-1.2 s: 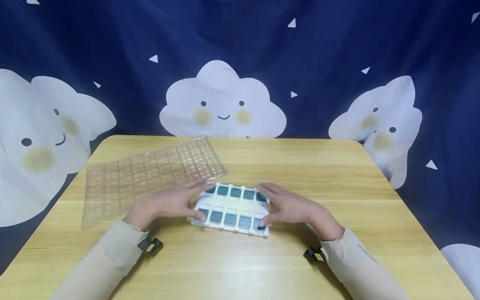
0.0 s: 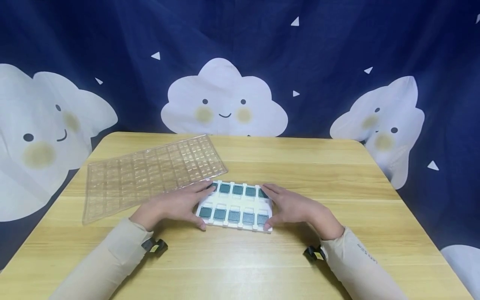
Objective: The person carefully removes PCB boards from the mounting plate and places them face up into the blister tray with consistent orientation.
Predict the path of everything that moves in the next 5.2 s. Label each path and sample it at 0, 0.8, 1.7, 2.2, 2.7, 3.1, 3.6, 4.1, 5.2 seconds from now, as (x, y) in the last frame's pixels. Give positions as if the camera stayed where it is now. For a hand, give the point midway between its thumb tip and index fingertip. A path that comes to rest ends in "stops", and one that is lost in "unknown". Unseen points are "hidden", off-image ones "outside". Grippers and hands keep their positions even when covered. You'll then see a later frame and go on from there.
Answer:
white PCB mounting plate: (235, 205) (238, 203) (239, 203) (243, 202) (251, 199) (259, 197) (265, 194) (271, 191) (286, 186)
small green PCB: (214, 187) (215, 187) (214, 188) (218, 187) (225, 185) (232, 183) (239, 180) (245, 178) (261, 173)
small green PCB: (205, 212) (210, 213) (210, 214) (215, 213) (223, 210) (232, 208) (240, 205) (246, 201) (264, 195)
left hand: (209, 207) (212, 210) (211, 216) (216, 216) (225, 213) (234, 211) (241, 206) (248, 202) (266, 196)
right hand: (261, 206) (265, 206) (263, 218) (265, 216) (272, 213) (279, 209) (284, 206) (290, 203) (306, 196)

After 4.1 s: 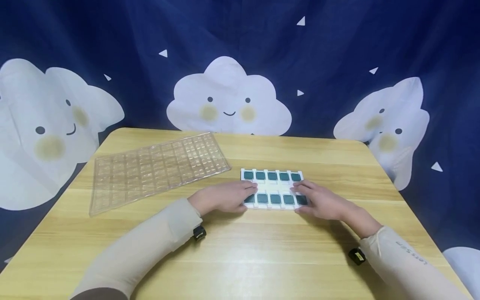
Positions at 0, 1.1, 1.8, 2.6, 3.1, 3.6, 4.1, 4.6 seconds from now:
white PCB mounting plate: (274, 188) (289, 184) (295, 181) stops
small green PCB: (248, 175) (264, 171) (269, 168) stops
small green PCB: (249, 198) (267, 193) (272, 190) stops
left hand: (251, 199) (269, 194) (267, 192) (226, 181) (205, 178) (194, 178) (193, 181) (196, 187)
right hand: (293, 201) (308, 194) (313, 191) (307, 191) (307, 192) (305, 192) (290, 189) (266, 186)

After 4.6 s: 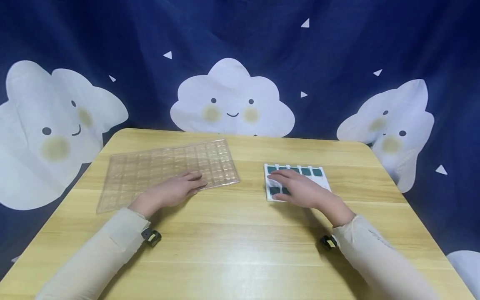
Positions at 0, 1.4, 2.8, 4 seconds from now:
clear plastic blister tray: (169, 172) (175, 175) (190, 178) (197, 180)
left hand: (199, 187) (193, 189) (206, 195) (212, 198)
right hand: (269, 187) (228, 185) (237, 197) (255, 195)

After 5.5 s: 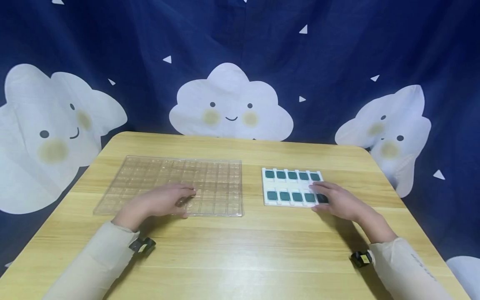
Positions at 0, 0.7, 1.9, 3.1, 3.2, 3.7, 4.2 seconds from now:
white PCB mounting plate: (295, 187) (286, 188) (282, 193) stops
small green PCB: (269, 174) (261, 175) (257, 179) stops
small green PCB: (272, 196) (263, 197) (257, 202) stops
left hand: (191, 203) (230, 194) (253, 205) (257, 180) stops
right hand: (311, 198) (305, 199) (303, 205) stops

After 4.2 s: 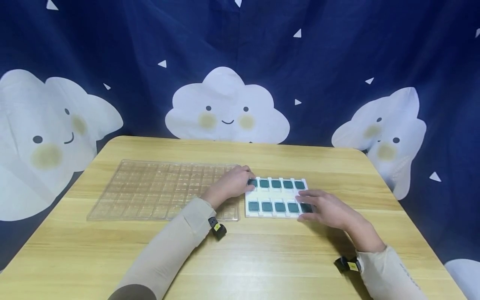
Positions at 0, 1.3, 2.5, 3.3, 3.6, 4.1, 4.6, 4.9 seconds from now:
small green PCB: (252, 183) (237, 164) (231, 169) stops
left hand: (255, 184) (238, 165) (231, 170) (230, 170) (240, 169) (251, 180) (254, 198) (257, 204)

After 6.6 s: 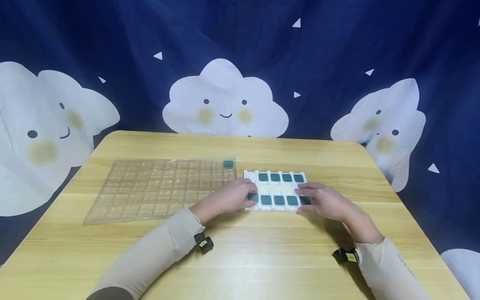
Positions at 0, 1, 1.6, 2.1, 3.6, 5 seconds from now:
small green PCB: (253, 197) (236, 169) (223, 156) (218, 160) (219, 165) hidden
left hand: (255, 201) (237, 170) (223, 158) (219, 160) (220, 164) (255, 167)

